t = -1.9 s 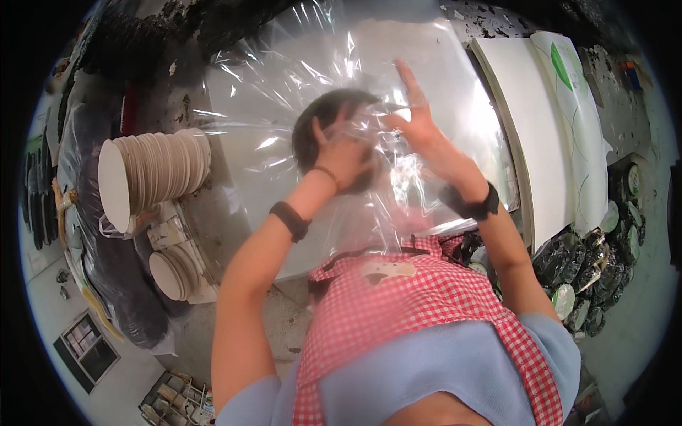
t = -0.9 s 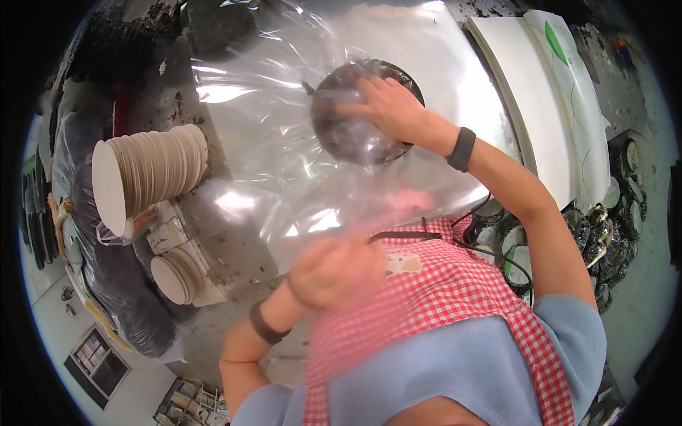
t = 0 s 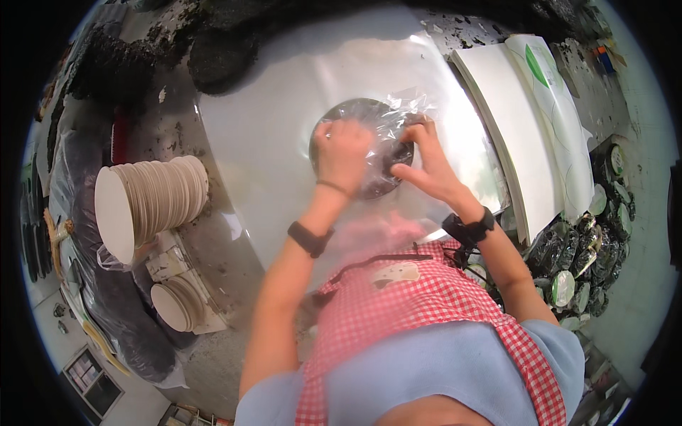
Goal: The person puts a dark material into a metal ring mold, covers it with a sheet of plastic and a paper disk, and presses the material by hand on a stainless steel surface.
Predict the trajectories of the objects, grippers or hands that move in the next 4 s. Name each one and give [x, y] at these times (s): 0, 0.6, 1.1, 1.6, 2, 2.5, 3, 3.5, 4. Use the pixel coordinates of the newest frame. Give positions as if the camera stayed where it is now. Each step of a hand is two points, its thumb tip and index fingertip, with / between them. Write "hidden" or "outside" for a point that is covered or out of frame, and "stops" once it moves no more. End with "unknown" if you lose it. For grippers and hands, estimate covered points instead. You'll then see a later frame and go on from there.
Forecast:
metal ring mold: [360, 148] [360, 148] [360, 148] [360, 148] [360, 148] [360, 148] [360, 148] [350, 153] [444, 124]
clear plastic sheet: [365, 142] [362, 149] [354, 150] [354, 150] [354, 150] [354, 150] [357, 148] [360, 147] [363, 146]
round green and white label: [541, 65] [541, 65] [541, 65] [545, 57] [443, 94] [354, 155] [351, 152] [350, 153] [362, 144]
white label backing sheet: [561, 122] [561, 122] [561, 122] [551, 107] [555, 122] stops
left hand: [359, 145]/[364, 139] [373, 145]/[367, 119] [358, 152]/[355, 122] [357, 149]/[356, 120] [369, 148]/[354, 115] [315, 145]/[336, 120] [316, 156]/[297, 127] [386, 166]/[381, 136] [328, 162]/[301, 143]
right hand: [395, 166]/[404, 145] [404, 173]/[402, 139] [493, 77]/[499, 73] [567, 62]/[570, 67] [462, 129]/[454, 105] [371, 166]/[362, 131] [334, 161]/[321, 132] [383, 124]/[391, 122] [486, 141]/[489, 145]

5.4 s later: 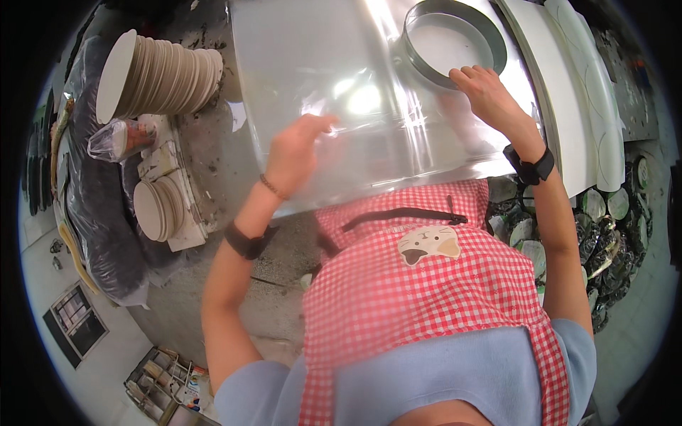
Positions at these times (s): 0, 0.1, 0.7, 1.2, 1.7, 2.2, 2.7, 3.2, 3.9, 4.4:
metal ring mold: [454, 45] [453, 46] [452, 45] [461, 50] [460, 49] [432, 60] [375, 20] stops
clear plastic sheet: [368, 96] [368, 97] [376, 98] [375, 104] [381, 102] [381, 74] [381, 54] [375, 38] stops
round paper disk: [115, 77] [115, 77] [115, 77] [115, 77] [115, 77] [115, 77] [115, 77] [115, 77] [79, 103] [375, 25]
left hand: [329, 151]/[332, 143] [333, 161]/[336, 153] [348, 132]/[338, 130] [343, 153]/[332, 148] [336, 112]/[327, 109] [340, 108]/[339, 104] [335, 149]/[340, 138] [126, 104]/[105, 91] [68, 149]/[62, 146] [368, 65]/[371, 44]
right hand: [472, 88]/[457, 79] [472, 91]/[457, 82] [465, 88]/[462, 86] [473, 96]/[468, 91] [353, 206]/[340, 198] [484, 133]/[483, 130] [376, 184]/[351, 151] [475, 26]/[465, 3] unknown

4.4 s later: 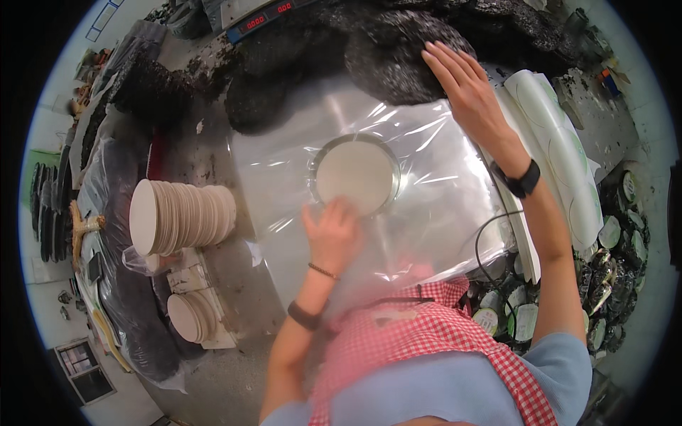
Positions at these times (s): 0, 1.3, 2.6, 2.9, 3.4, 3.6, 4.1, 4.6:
clear plastic sheet: [362, 186] [362, 186] [362, 186] [362, 186] [366, 203] [368, 205] [353, 181] [346, 197]
dark seaweed cake: [408, 58] [354, 176] [356, 177] [359, 185] [353, 202] [354, 206] [352, 207] [356, 200]
left hand: [353, 216]/[354, 197] [341, 188]/[319, 168] [387, 196]/[382, 160] [389, 205]/[384, 169] [383, 220]/[377, 185] [383, 222]/[379, 188] [381, 228]/[374, 197] [383, 218]/[380, 198]
right hand: [449, 79]/[425, 51] [350, 174]/[335, 158] [367, 135]/[359, 128] [374, 154]/[368, 148] [454, 220]/[450, 202] [496, 200]/[487, 198] [379, 145]/[365, 151] [365, 220]/[361, 202]

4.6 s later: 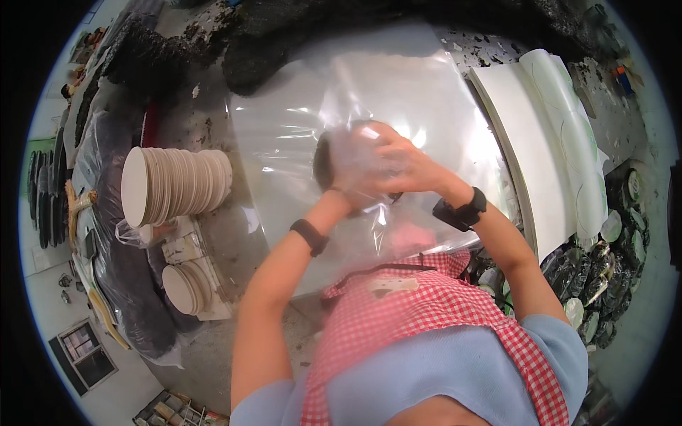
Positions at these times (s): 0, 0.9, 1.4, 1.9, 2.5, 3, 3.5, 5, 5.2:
clear plastic sheet: [350, 160] [336, 181] [373, 161] stops
dark seaweed cake: [359, 164] [376, 162] stops
round green and white label: hidden hidden hidden hidden hidden hidden [591, 196] [608, 193] [397, 145]
left hand: [386, 185]/[384, 163] [360, 281]/[365, 269] [364, 172]/[356, 159] [374, 169]/[376, 158] [394, 170]/[390, 146] [374, 165]/[371, 141] [369, 159]/[366, 137] [385, 165]/[367, 130] [394, 174]/[373, 137]
right hand: [370, 185]/[366, 166] [364, 188]/[347, 154] [372, 183]/[360, 156] [386, 177]/[389, 167] [408, 182]/[401, 166] [561, 182]/[570, 162] [563, 197]/[571, 196] [604, 205]/[607, 195] [436, 176]/[416, 163]

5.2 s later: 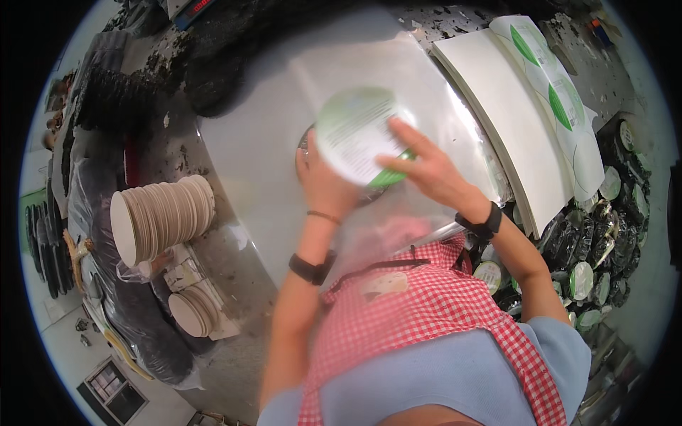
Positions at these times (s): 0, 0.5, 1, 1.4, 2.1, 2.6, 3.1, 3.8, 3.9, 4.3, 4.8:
metal ring mold: [345, 157] [345, 157] [345, 157] [345, 157] [468, 141] [417, 136] [386, 129] [387, 130] [386, 137] [334, 192] [325, 144]
round green and white label: [365, 137] [345, 162] [348, 162] [349, 159] [349, 159] hidden hidden hidden hidden hidden hidden
clear plastic sheet: hidden hidden hidden hidden [343, 169] [343, 169] [346, 179] [348, 182] [347, 182] [352, 166] [341, 151]
left hand: [369, 167]/[342, 133] [300, 156]/[319, 128] [339, 179]/[323, 148] [298, 165]/[288, 144] [347, 192]/[308, 163] [393, 273]/[387, 258] [327, 261]/[322, 259] [326, 255]/[322, 253] [330, 249]/[323, 247] [286, 229]/[274, 239] [313, 269]/[319, 260]
right hand: [413, 162]/[387, 154] [369, 183]/[353, 153] [333, 167]/[323, 132] [337, 210]/[325, 197] [499, 137]/[503, 143] [430, 182]/[424, 180] [409, 171]/[405, 169] [406, 171]/[405, 171] [410, 182]/[410, 180] [385, 224]/[373, 223] [419, 236]/[408, 216]

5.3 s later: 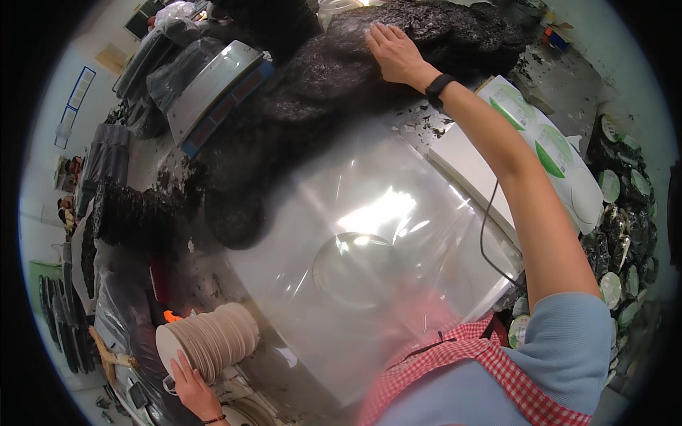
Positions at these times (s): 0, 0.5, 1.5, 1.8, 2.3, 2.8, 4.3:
clear plastic sheet: [368, 261] [368, 261] [368, 261] [368, 261] [368, 261] [368, 261] [374, 282]
round paper disk: [174, 355] [172, 348] [360, 265] hidden hidden hidden hidden
dark seaweed cake: [368, 34] [410, 24] [456, 154] [357, 249] [360, 267] [358, 265] [365, 288]
left hand: [192, 364]/[177, 349] [183, 366]/[174, 355] [394, 274]/[385, 243] [342, 265]/[330, 241] [347, 272]/[342, 262] [364, 267]/[361, 255] [393, 293]/[382, 260]
right hand: [385, 47]/[376, 34] [438, 40]/[436, 26] [487, 167]/[478, 157] [397, 268]/[375, 262] [368, 255]/[358, 248] [369, 255]/[359, 250] [480, 225]/[475, 224]

